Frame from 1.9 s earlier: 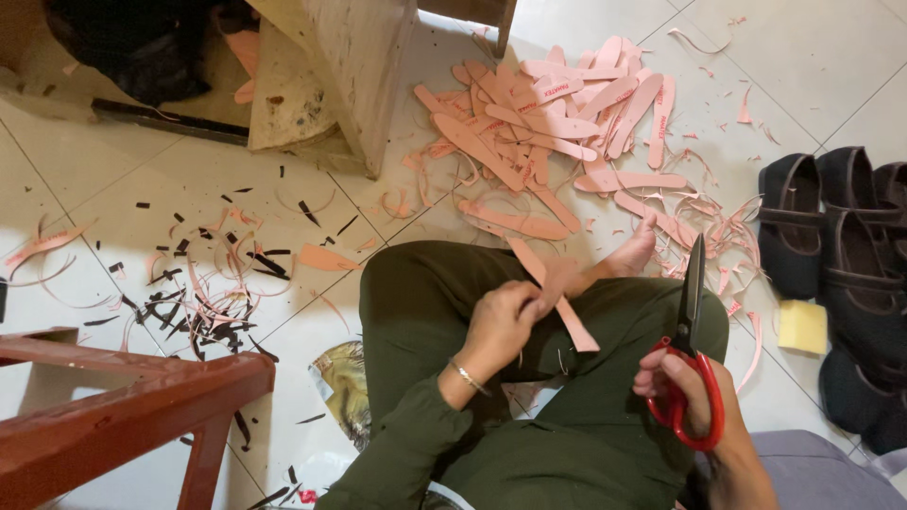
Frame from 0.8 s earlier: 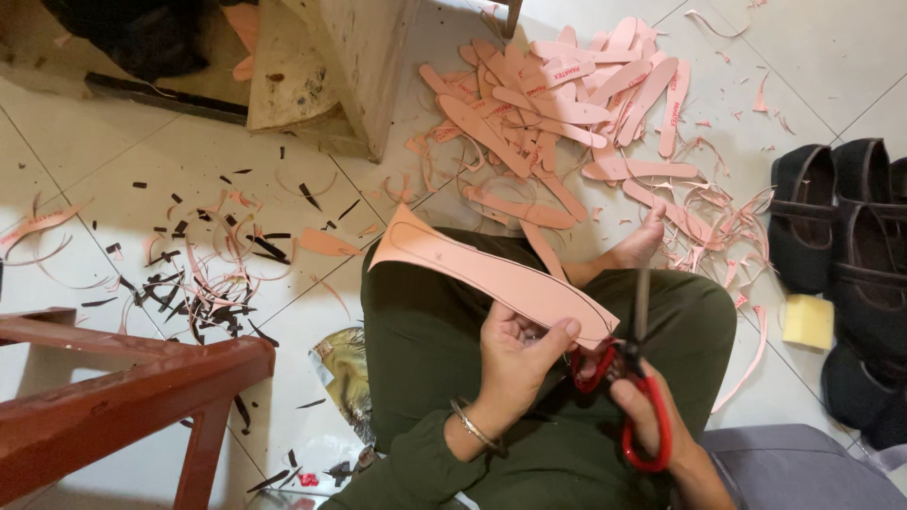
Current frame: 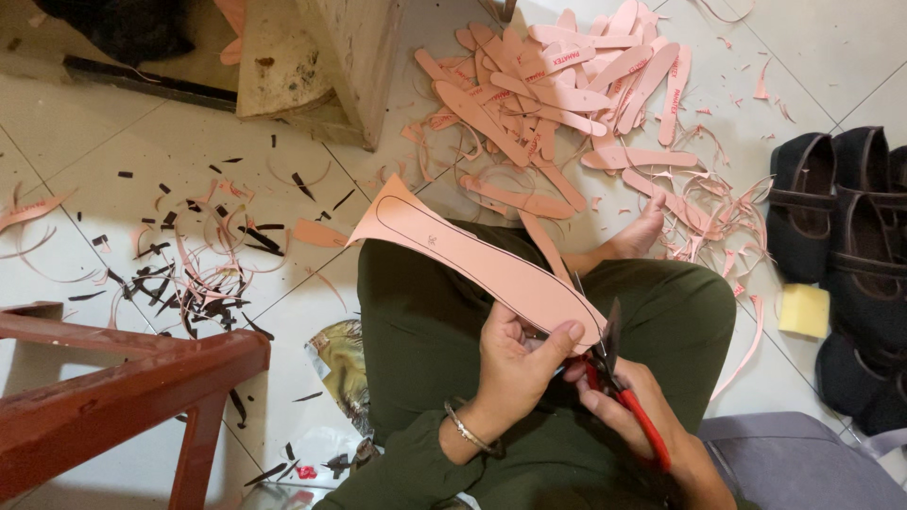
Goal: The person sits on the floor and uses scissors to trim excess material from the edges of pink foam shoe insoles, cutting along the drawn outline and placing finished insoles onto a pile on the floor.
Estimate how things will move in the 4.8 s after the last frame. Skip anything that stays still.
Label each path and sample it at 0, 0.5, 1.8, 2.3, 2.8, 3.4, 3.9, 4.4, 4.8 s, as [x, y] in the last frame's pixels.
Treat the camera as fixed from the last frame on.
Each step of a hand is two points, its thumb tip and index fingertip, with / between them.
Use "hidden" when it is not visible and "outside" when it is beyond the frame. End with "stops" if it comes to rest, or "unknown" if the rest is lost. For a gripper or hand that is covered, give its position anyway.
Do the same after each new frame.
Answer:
pink foam insole with drawn outline: [482, 265] [482, 269] [517, 266] [525, 271] [548, 284] [554, 301] [566, 319] [569, 331] [568, 336]
left hand: [573, 327]/[556, 298] [576, 329]/[558, 300] [585, 355]/[572, 323] [587, 348]/[582, 324] [593, 352]/[591, 352] [576, 322]/[579, 319] [585, 340]/[587, 335] [577, 317]/[585, 318] [575, 323]/[584, 329]
right hand: [586, 396]/[576, 378] [586, 386]/[590, 392] [595, 395]/[592, 401] [597, 401]/[588, 401] [594, 400]/[592, 407] [583, 400]/[578, 408] [584, 395]/[578, 399] [581, 389]/[576, 387] [575, 391]/[567, 387]

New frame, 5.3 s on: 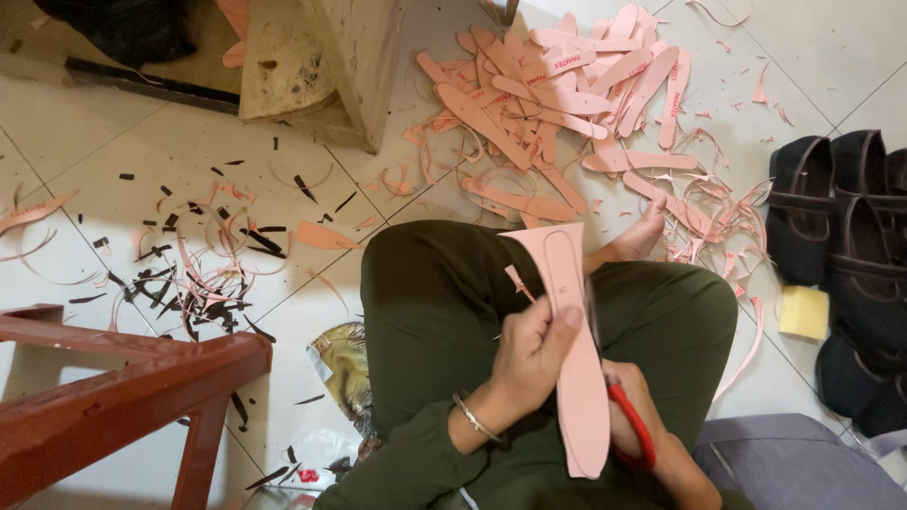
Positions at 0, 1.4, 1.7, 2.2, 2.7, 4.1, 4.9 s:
red-handled scissors: [605, 371] [601, 362] [604, 355] [601, 345] [603, 339] [671, 278] [595, 344]
pink foam insole with drawn outline: [575, 348] [582, 377] [588, 384] [591, 388] [594, 393] [534, 316] [479, 341]
left hand: [572, 309]/[578, 326] [566, 300]/[571, 314] [574, 305]/[577, 320] [578, 312]/[584, 327] [582, 316]/[587, 330] [574, 303]/[590, 299] [571, 312]/[559, 289]
right hand: [579, 385]/[577, 394] [572, 376]/[565, 381] [571, 368]/[568, 374] [573, 365]/[576, 370] [578, 349]/[576, 359] [641, 293]/[625, 289] [579, 382]/[573, 366]

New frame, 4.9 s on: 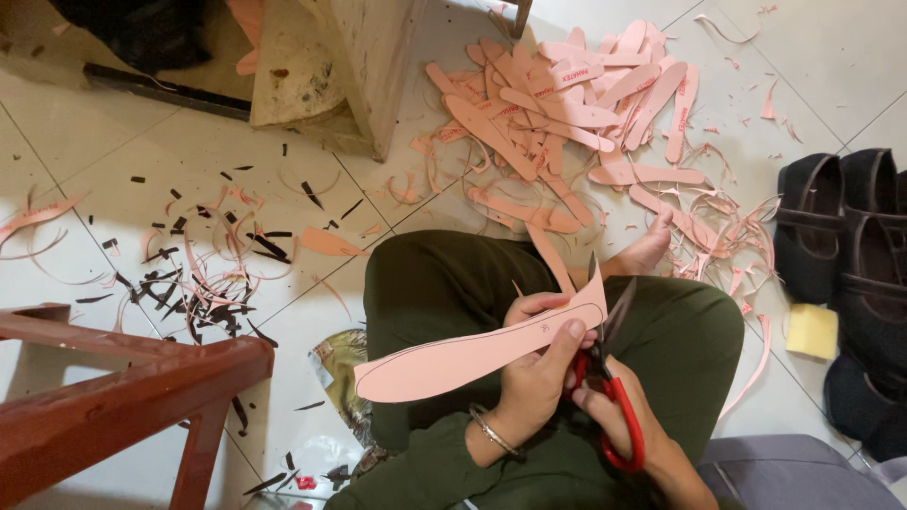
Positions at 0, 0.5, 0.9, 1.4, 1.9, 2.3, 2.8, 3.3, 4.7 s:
red-handled scissors: [599, 357] [600, 363] [606, 366] [609, 366] [606, 365] [616, 372] [618, 381] [599, 369] [616, 391]
pink foam insole with drawn outline: [482, 351] [490, 388] [482, 383] [480, 382] [486, 404] [479, 389] [475, 309] [481, 280] [543, 271]
left hand: [575, 325]/[563, 301] [579, 339]/[561, 317] [573, 336]/[561, 318] [577, 338]/[565, 320] [579, 341]/[563, 325] [580, 344]/[570, 327] [574, 337]/[560, 308] [579, 329]/[581, 343] [591, 367]/[580, 375]
right hand: [582, 395]/[576, 379] [584, 381]/[580, 377] [593, 390]/[584, 395] [599, 406]/[590, 392] [593, 414]/[590, 392] [591, 394]/[586, 385] [598, 404]/[606, 416] [579, 381]/[576, 376] [599, 423]/[599, 410]

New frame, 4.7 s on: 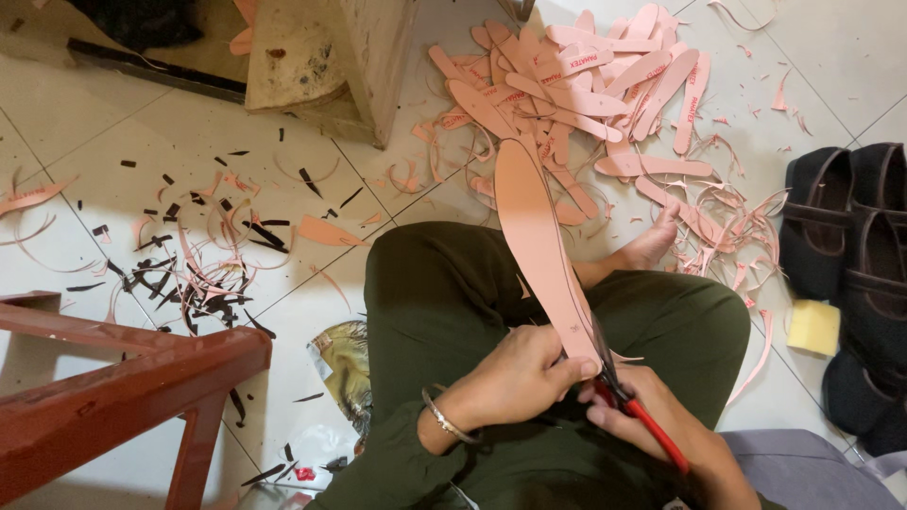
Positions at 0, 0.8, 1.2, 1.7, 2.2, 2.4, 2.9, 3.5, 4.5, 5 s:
red-handled scissors: [615, 385] [616, 381] [623, 388] [618, 382] [622, 396] [620, 387] [611, 383] [606, 369] [611, 383] [607, 379]
pink foam insole with drawn outline: [546, 265] [557, 271] [562, 288] [570, 305] [565, 311] [576, 325] [569, 327] [575, 341] [589, 381] [588, 389]
left hand: [593, 363]/[581, 370] [579, 334]/[583, 342] [588, 348]/[594, 358] [580, 334]/[588, 340] [570, 325]/[576, 342] [577, 326]/[585, 343] [571, 317]/[576, 327] [568, 309]/[577, 305] [579, 325]/[581, 323] [581, 322]/[582, 314]
right hand: [598, 417]/[598, 403] [588, 399]/[589, 403] [581, 390]/[581, 383] [589, 405]/[578, 390] [579, 393]/[580, 401] [580, 389]/[570, 387] [573, 397]/[577, 405] [574, 381]/[573, 394] [580, 385]/[583, 394] [576, 380]/[579, 387]

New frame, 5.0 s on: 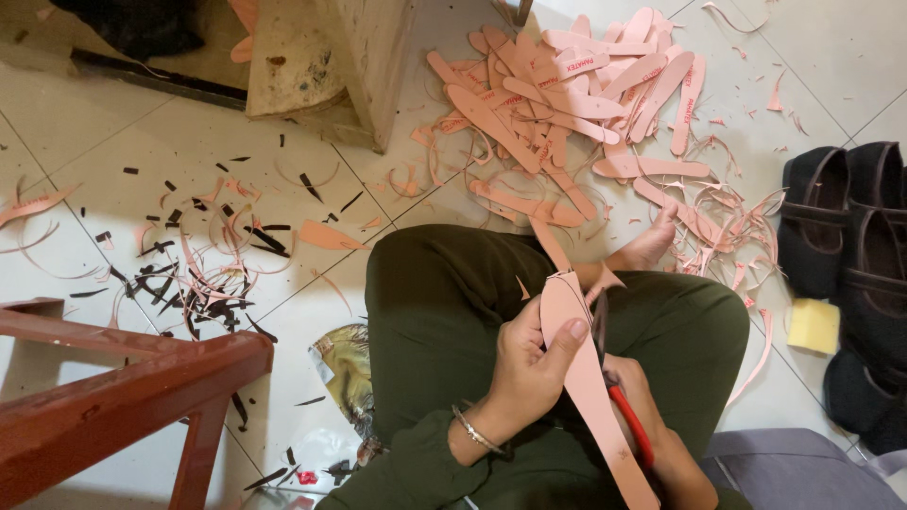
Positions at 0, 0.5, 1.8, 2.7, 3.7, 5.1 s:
red-handled scissors: [609, 380] [608, 372] [609, 363] [618, 360] [649, 330] [633, 299]
pink foam insole with drawn outline: [590, 390] [587, 397] [587, 408] [585, 413] [588, 416] [566, 380]
left hand: [581, 323]/[582, 314] [584, 320]/[588, 306] [591, 328]/[584, 340] [595, 331]/[591, 332] [604, 334]/[599, 331] [591, 315]/[585, 323]
right hand: [578, 381]/[581, 388] [581, 375]/[581, 375] [582, 366]/[582, 364] [595, 366]/[597, 367] [647, 359]/[660, 356] [633, 324]/[652, 337]

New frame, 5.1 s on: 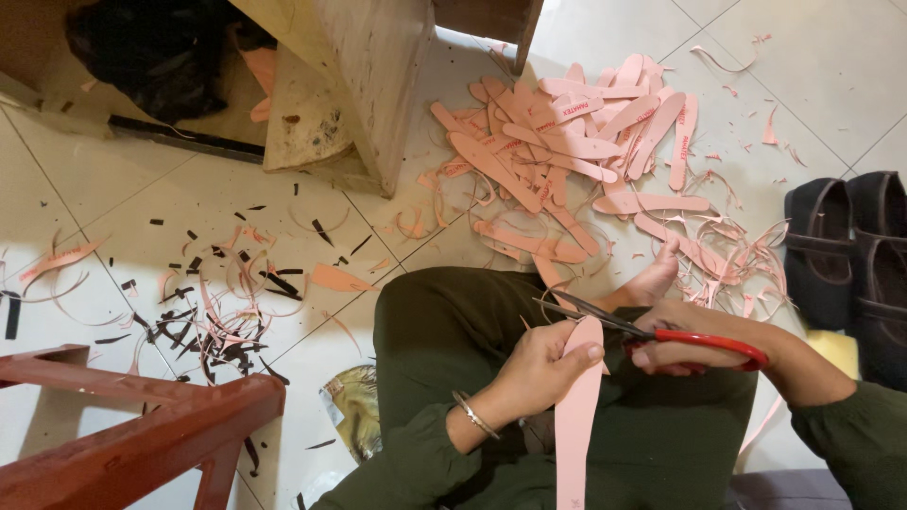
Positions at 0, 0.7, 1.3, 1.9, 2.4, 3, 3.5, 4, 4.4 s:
red-handled scissors: [641, 334] [602, 233] [603, 223] [603, 212] [610, 212] [669, 211] [633, 213] [583, 231] [581, 235]
pink foam insole with drawn outline: [575, 419] [515, 220] [504, 184] [536, 152] [518, 194] [567, 205] [516, 209] [480, 184] [487, 182]
left hand: [598, 351]/[592, 359] [477, 185]/[486, 188] [519, 196]/[521, 194] [564, 205]/[568, 196] [523, 169]/[524, 164] [573, 209]/[557, 195] [582, 219]/[581, 219] [549, 193]/[550, 191] [555, 196]/[556, 196]
right hand: [642, 360]/[662, 373] [573, 247]/[568, 256] [573, 236]/[564, 238] [575, 218]/[570, 220] [586, 217]/[578, 221] [633, 208]/[626, 210] [598, 220]/[592, 225] [573, 245]/[561, 247] [574, 255]/[561, 253]

